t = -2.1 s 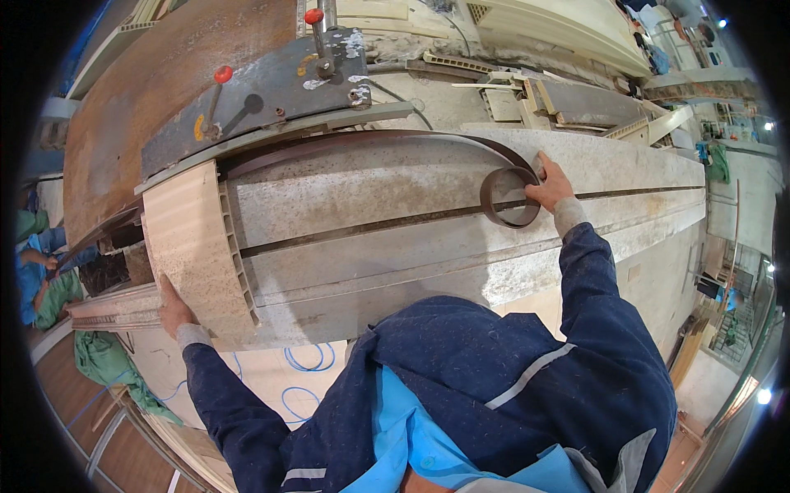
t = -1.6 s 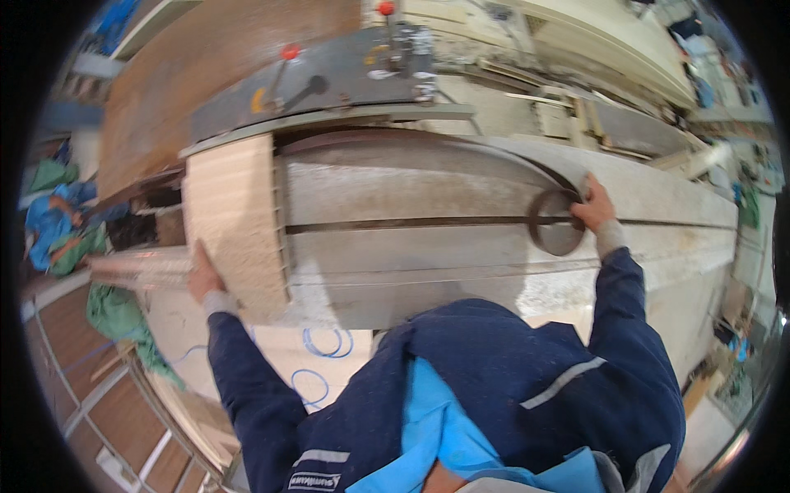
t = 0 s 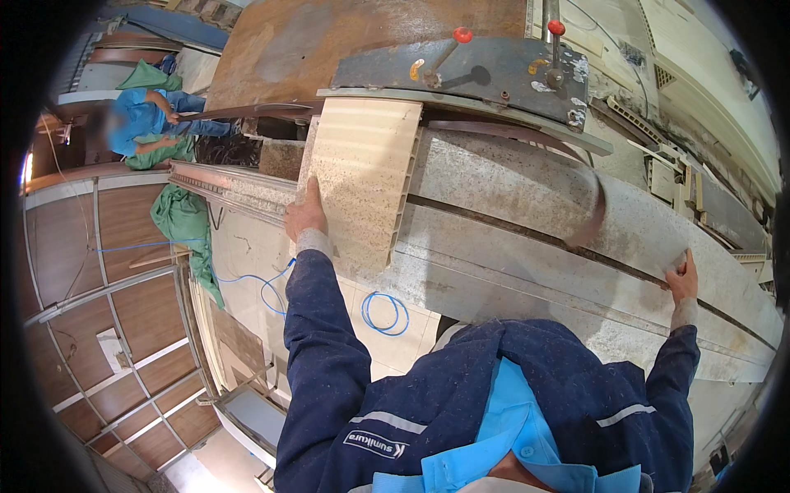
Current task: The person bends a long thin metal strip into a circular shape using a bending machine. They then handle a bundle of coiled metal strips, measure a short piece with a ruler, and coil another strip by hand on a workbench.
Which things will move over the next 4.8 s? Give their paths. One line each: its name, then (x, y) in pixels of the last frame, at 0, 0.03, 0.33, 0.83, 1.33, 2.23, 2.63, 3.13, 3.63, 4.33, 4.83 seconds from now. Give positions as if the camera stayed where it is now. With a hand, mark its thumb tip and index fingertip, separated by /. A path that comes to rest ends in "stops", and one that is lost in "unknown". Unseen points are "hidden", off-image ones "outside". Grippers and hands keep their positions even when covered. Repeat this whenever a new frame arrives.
left hand: (315, 178)/(291, 207) (315, 177)/(291, 206) (315, 176)/(293, 205) (315, 177)/(292, 206) (315, 177)/(292, 206) (316, 176)/(294, 206) (319, 175)/(296, 205) (316, 193)/(292, 204) (384, 291)/(387, 294) (506, 295)/(503, 277) (487, 287)/(485, 274)
right hand: (670, 272)/(686, 246) (671, 272)/(687, 246) (671, 271)/(686, 246) (671, 270)/(687, 246) (672, 271)/(687, 246) (672, 269)/(685, 246) (661, 268)/(683, 249) (583, 273)/(616, 251) (596, 268)/(624, 247) (613, 249)/(632, 226) (605, 250)/(627, 232)

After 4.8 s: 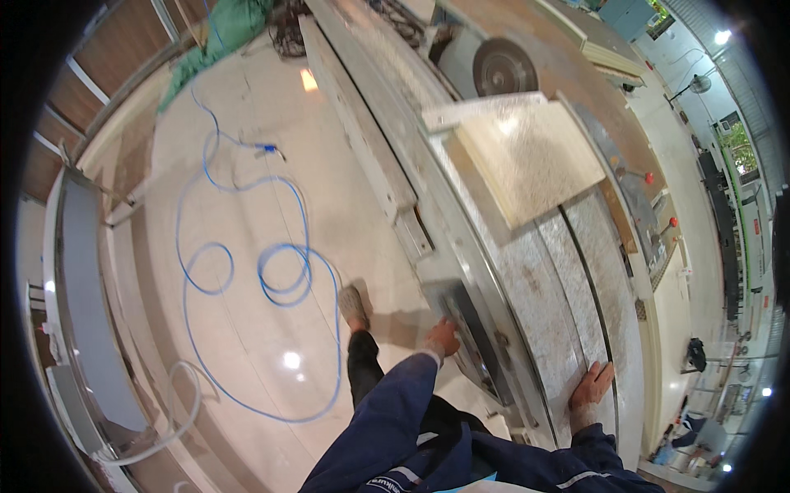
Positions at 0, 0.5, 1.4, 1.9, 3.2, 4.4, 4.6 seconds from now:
long thin brown strip: (514, 29) (514, 29) (514, 29) outside outside stops
left hand: (452, 339)/(454, 328) (248, 327)/(242, 326) (215, 211)/(208, 217) (174, 96)/(170, 100) outside outside outside
right hand: (597, 364)/(611, 362) (564, 377)/(573, 382) outside outside outside outside outside

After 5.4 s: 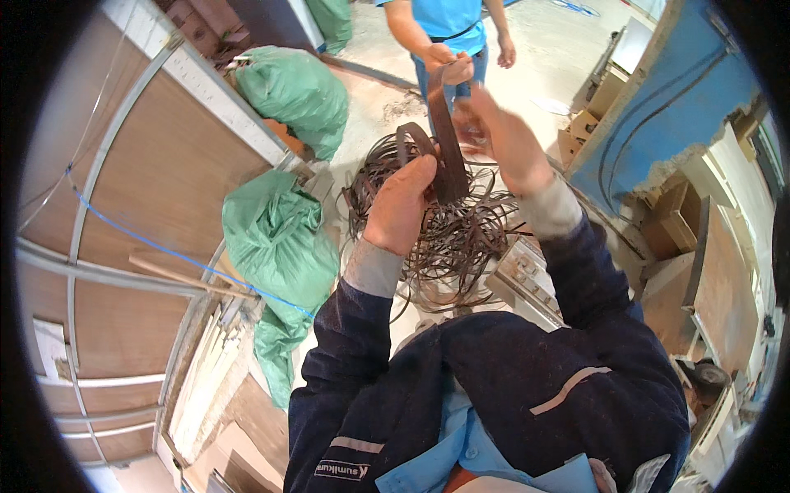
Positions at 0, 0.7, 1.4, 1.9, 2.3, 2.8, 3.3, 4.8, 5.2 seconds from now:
long thin brown strip: (447, 148) (533, 306) (529, 324) (513, 299) (490, 284) (501, 274) (534, 268) (508, 272) (531, 270)
green utility knife: hidden hidden hidden hidden hidden (471, 423) (502, 381) (505, 297) (526, 299)
left hand: (427, 157)/(450, 152) (496, 313)/(498, 298) (484, 317)/(482, 317) (485, 287)/(489, 287) (491, 274)/(492, 274) (492, 276)/(493, 277) (510, 276)/(506, 281) (494, 279)/(478, 285) (517, 280)/(507, 280)
right hand: (469, 104)/(452, 116) (525, 333)/(524, 337) (441, 429)/(443, 427) (440, 398)/(439, 395) (460, 380)/(461, 379) (501, 420)/(493, 408) (493, 392)/(503, 374) (498, 322)/(508, 296) (517, 324)/(528, 301)

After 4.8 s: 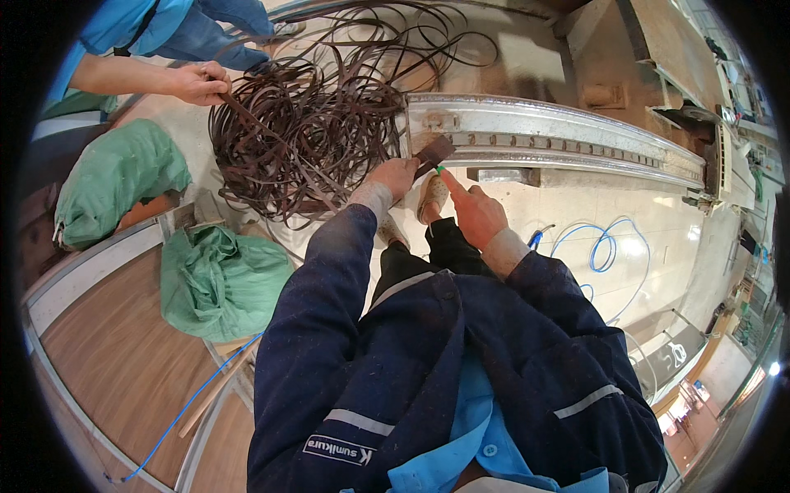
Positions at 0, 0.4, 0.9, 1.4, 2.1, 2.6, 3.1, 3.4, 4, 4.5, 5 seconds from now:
long thin brown strip: (427, 157) (450, 144) (484, 131) (478, 126) (477, 126) (480, 124) (487, 173) (432, 193) (413, 214) (464, 241) (473, 236)
green utility knife: (444, 175) (469, 161) (506, 150) (496, 139) (494, 145) (519, 163) (562, 142) (490, 148) (572, 187) (578, 229) (574, 232)
small brown strip piece: hidden hidden hidden hidden hidden hidden (470, 156) (426, 143) (499, 140) (507, 156) (522, 166)
left hand: (417, 158)/(405, 174) (442, 144)/(431, 148) (477, 125)/(462, 127) (462, 124)/(452, 125) (467, 122)/(454, 125) (478, 123)/(459, 125) (488, 183)/(479, 191) (448, 201)/(447, 212) (404, 192)/(400, 197) (450, 184)/(422, 144) (478, 261)/(475, 270)
right hand: (459, 206)/(447, 171) (481, 195)/(474, 163) (507, 179)/(511, 150) (494, 167)/(499, 140) (497, 181)/(499, 149) (521, 175)/(527, 162) (533, 140)/(521, 138) (463, 158)/(453, 164) (523, 190)/(515, 190) (554, 228)/(544, 226) (547, 229)/(540, 226)

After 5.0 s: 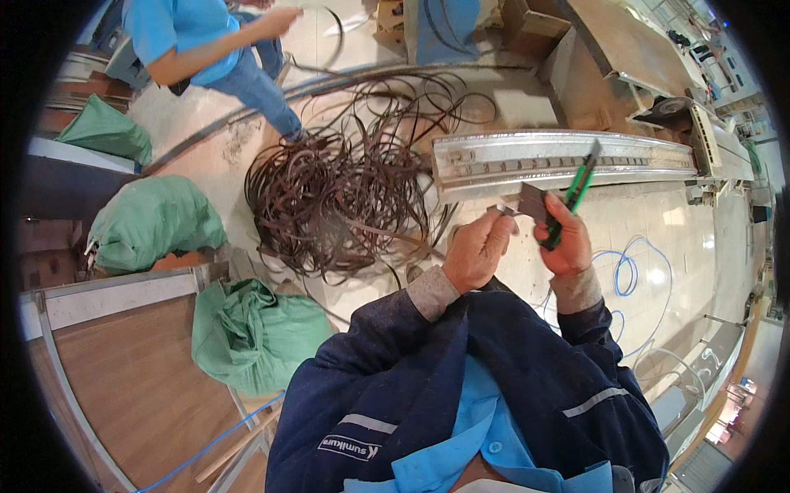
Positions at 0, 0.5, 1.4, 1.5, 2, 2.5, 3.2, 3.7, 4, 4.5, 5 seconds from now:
long thin brown strip: (500, 212) (443, 278) hidden hidden hidden (623, 317) (664, 321) (669, 331) (709, 344) (719, 320) (706, 318)
green utility knife: (574, 195) (611, 313) (631, 367) (648, 363) (649, 378) hidden hidden hidden hidden hidden hidden
small brown strip piece: (533, 202) (591, 346) (541, 284) stops
left hand: (507, 221)/(507, 238) (531, 306)/(526, 297) (633, 353)/(626, 346) (638, 345)/(630, 341) (663, 306)/(656, 302) (656, 325)/(649, 325) (687, 355)/(695, 346) (700, 369)/(709, 363) (732, 356)/(736, 341) (704, 335)/(703, 315) (713, 308)/(717, 282)
right hand: (554, 198)/(548, 199) (609, 316)/(597, 325) (627, 378)/(626, 368) (645, 374)/(644, 363) (657, 372)/(655, 369) (654, 374)/(652, 374) (666, 328)/(660, 329) (665, 333)/(654, 327) (690, 345)/(678, 344) (739, 316)/(742, 299) (719, 304)/(715, 306)

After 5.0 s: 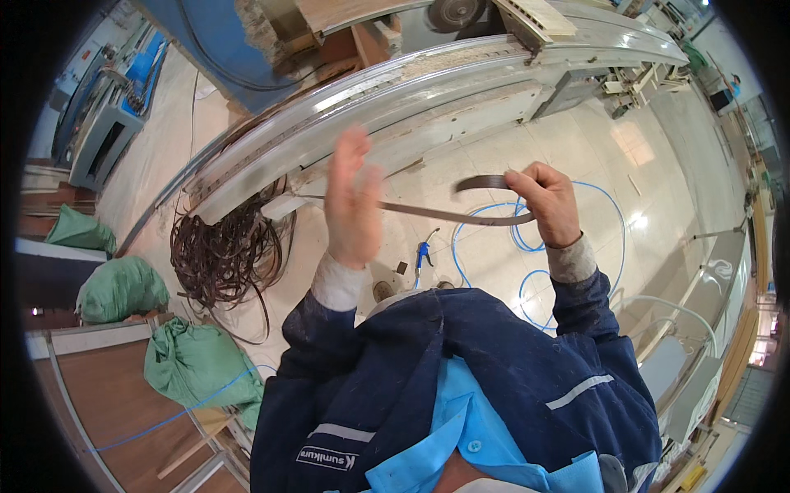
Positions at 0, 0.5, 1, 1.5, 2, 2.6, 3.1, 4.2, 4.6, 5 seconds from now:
long thin brown strip: (494, 219) (466, 175) (367, 183) (257, 160) (123, 201) (138, 151) (120, 122) (119, 244) (111, 231) (129, 225)
left hand: (417, 189)/(387, 139) (486, 228)/(450, 175) (372, 188)/(361, 179) (314, 256)/(279, 237) (200, 288)/(192, 283) (272, 361)/(276, 365) (153, 271)/(158, 271) (113, 243)/(116, 241) (92, 235)/(95, 230) (111, 242)/(117, 238)
right hand: (511, 177)/(516, 188) (482, 175)/(484, 147) (398, 216)/(401, 202) (275, 177)/(276, 172) (121, 190)/(119, 183) (116, 109)/(120, 105) (115, 111)/(114, 103) (129, 245)/(125, 236) (140, 203)/(150, 188) (137, 230)/(140, 222)

